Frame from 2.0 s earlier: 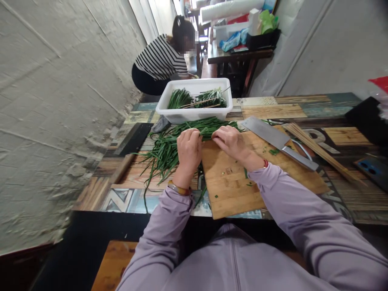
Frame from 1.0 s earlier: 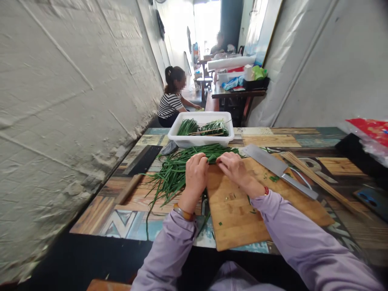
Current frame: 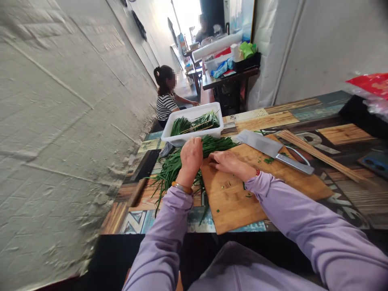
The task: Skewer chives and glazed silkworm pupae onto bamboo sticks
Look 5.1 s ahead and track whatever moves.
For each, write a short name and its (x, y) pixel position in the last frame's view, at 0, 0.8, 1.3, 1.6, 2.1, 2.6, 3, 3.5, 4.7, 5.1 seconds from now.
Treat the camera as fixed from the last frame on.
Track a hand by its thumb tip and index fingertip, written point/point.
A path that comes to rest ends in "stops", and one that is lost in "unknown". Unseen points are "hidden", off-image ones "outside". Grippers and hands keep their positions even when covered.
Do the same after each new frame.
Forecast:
left hand: (200, 144)/(201, 145) (170, 223)/(172, 213) (168, 215)/(169, 208) (168, 215)/(169, 207) (168, 215)/(170, 207) (166, 217)/(169, 210) (164, 218)/(167, 211) (164, 218)/(167, 210) (140, 208)/(135, 200) (146, 210)/(146, 196)
right hand: (212, 164)/(211, 163) (216, 163)/(217, 161) (215, 163)/(218, 160) (215, 162)/(217, 159) (215, 161)/(218, 159) (214, 163)/(216, 162) (212, 163)/(214, 163) (212, 163)/(213, 163) (212, 169)/(219, 173) unknown

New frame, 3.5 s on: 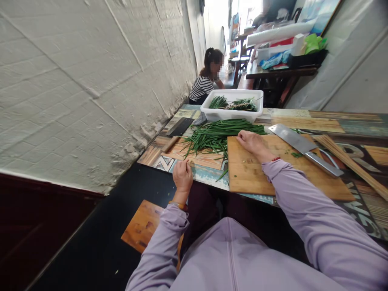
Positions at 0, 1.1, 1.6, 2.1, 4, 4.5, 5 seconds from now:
left hand: (187, 164)/(190, 161) (169, 153)/(166, 146) (172, 156)/(174, 146) (132, 148)/(138, 139) outside (42, 77)/(54, 82) (79, 81)/(87, 84)
right hand: (239, 138)/(240, 139) (237, 143)/(241, 149) unknown

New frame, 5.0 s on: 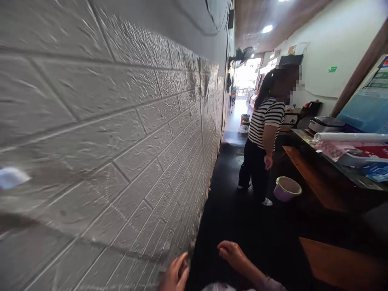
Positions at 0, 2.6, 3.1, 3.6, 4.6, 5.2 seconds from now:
left hand: (192, 260)/(194, 249) (239, 140)/(241, 141) unknown
right hand: (223, 250)/(219, 252) (251, 143)/(250, 144) (270, 133)/(268, 137) (266, 123)/(264, 126) (277, 111)/(276, 112) (271, 112)/(269, 114)

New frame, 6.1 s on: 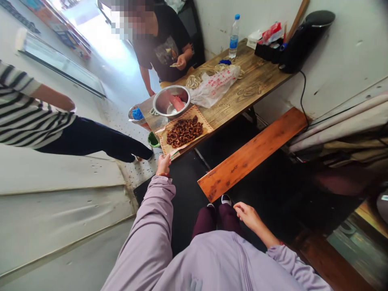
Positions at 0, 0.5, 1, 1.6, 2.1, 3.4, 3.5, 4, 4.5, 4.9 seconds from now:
paper-lined tray of glazed silkworm pupae: (184, 133) (185, 133) (182, 137) (191, 159) (246, 246) hidden hidden hidden hidden hidden
left hand: (169, 152)/(168, 152) (170, 150)/(171, 149) (170, 157)/(171, 153) (164, 179)/(175, 171) outside/(210, 277) unknown
right hand: (235, 208)/(233, 210) (208, 191)/(208, 194) (190, 189)/(190, 190) (191, 216)/(191, 214) outside unknown

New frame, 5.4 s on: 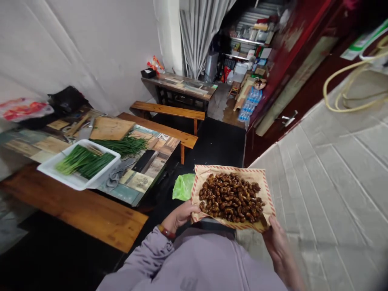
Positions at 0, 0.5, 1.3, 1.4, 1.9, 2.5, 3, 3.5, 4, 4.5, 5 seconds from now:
paper-lined tray of glazed silkworm pupae: (232, 196) (219, 138) (205, 118) (206, 117) (197, 113) (175, 115) (167, 119) (156, 121) (135, 122) (112, 126) (110, 126)
left hand: (201, 213)/(209, 199) (203, 158)/(204, 151) (203, 137)/(200, 132) (203, 133)/(200, 129) (195, 124)/(193, 125) (176, 127)/(173, 131) (169, 134)/(166, 137) (163, 138)/(159, 140) (147, 134)/(146, 137) (131, 129)/(132, 134) (128, 130)/(128, 134)
right hand: (269, 213)/(265, 209) (241, 144)/(238, 146) (221, 118)/(219, 121) (220, 117)/(219, 120) (207, 112)/(207, 115) (189, 112)/(188, 115) (181, 114)/(181, 117) (169, 115)/(170, 118) (145, 115)/(146, 118) unknown

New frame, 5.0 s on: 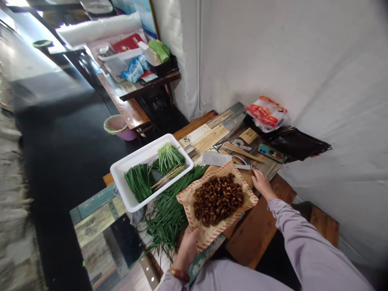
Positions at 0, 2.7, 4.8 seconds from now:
paper-lined tray of glazed silkworm pupae: (218, 200) (236, 176) (236, 176)
dark cleaver with wooden handle: (129, 244) hidden (118, 260)
gray cloth: (137, 218) (137, 218) outside
right hand: (253, 176)/(251, 170) (239, 237)/(232, 234) (214, 244)/(210, 246)

